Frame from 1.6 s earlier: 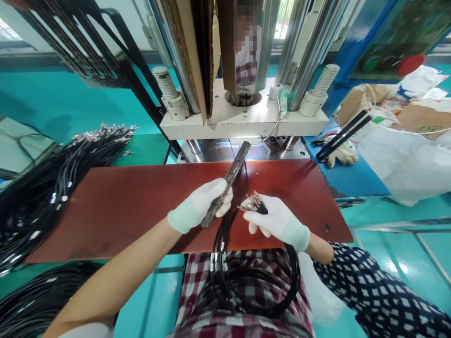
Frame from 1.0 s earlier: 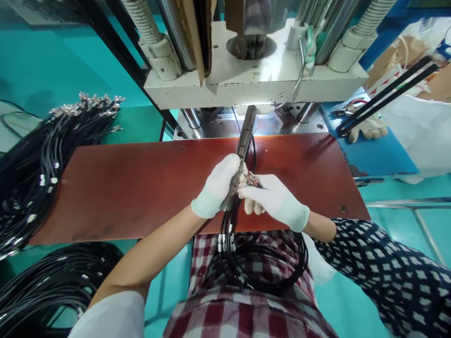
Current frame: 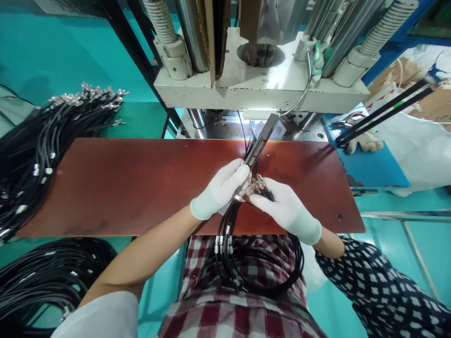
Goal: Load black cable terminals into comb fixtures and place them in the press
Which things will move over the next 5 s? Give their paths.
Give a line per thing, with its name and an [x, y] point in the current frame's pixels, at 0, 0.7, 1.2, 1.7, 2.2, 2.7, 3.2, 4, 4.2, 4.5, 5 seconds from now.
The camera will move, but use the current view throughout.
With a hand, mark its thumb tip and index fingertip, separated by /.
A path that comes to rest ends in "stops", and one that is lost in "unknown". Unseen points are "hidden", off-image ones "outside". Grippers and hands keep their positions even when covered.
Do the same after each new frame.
metal comb fixture bar: [254, 158] [252, 164] [252, 161] [252, 164] [254, 161] [259, 168] [261, 169] [259, 169] [259, 171] [262, 165] [258, 176]
black cable bundle with terminals: [250, 289] [248, 285] [249, 282] [251, 281] [252, 282] [253, 283] [253, 278] [256, 279] [255, 279] [255, 282] [252, 267]
left hand: [250, 165]/[246, 182] [251, 167]/[246, 183] [250, 168]/[246, 183] [249, 167]/[250, 182] [252, 171]/[244, 184] [255, 172]/[252, 187] [258, 181]/[246, 190] [257, 175]/[250, 190] [259, 181]/[247, 191] [257, 179]/[249, 190] [258, 180]/[253, 191]
right hand: [250, 195]/[252, 196] [242, 195]/[247, 198] [250, 186]/[254, 197] [253, 187]/[253, 192] [252, 185]/[253, 192] [261, 190]/[261, 196] [258, 187]/[263, 193] [267, 175]/[272, 189] [266, 176]/[272, 190] [272, 174]/[270, 178] [276, 174]/[281, 186]

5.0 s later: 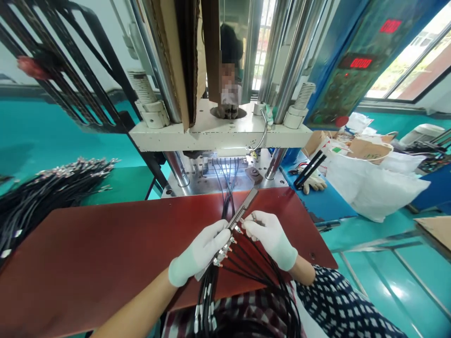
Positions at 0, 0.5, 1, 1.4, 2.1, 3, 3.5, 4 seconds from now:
black cable bundle with terminals: [229, 330] [236, 337] outside outside outside outside outside outside
right hand: [245, 222]/[251, 232] [252, 219]/[246, 234] [245, 225]/[251, 244] [254, 225]/[249, 225] [251, 226]/[252, 225] [243, 234]/[244, 232] [237, 241]/[238, 238] [232, 249]/[233, 248]

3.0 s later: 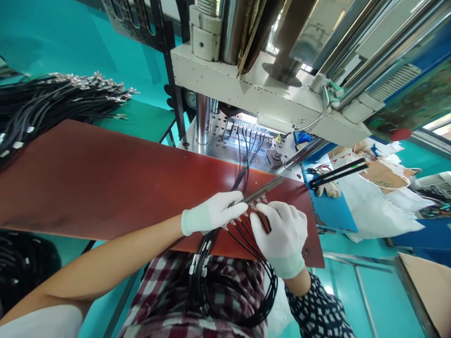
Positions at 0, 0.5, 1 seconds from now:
right hand: [255, 212]/[257, 210] [248, 215]/[249, 214] [241, 221]/[242, 220]

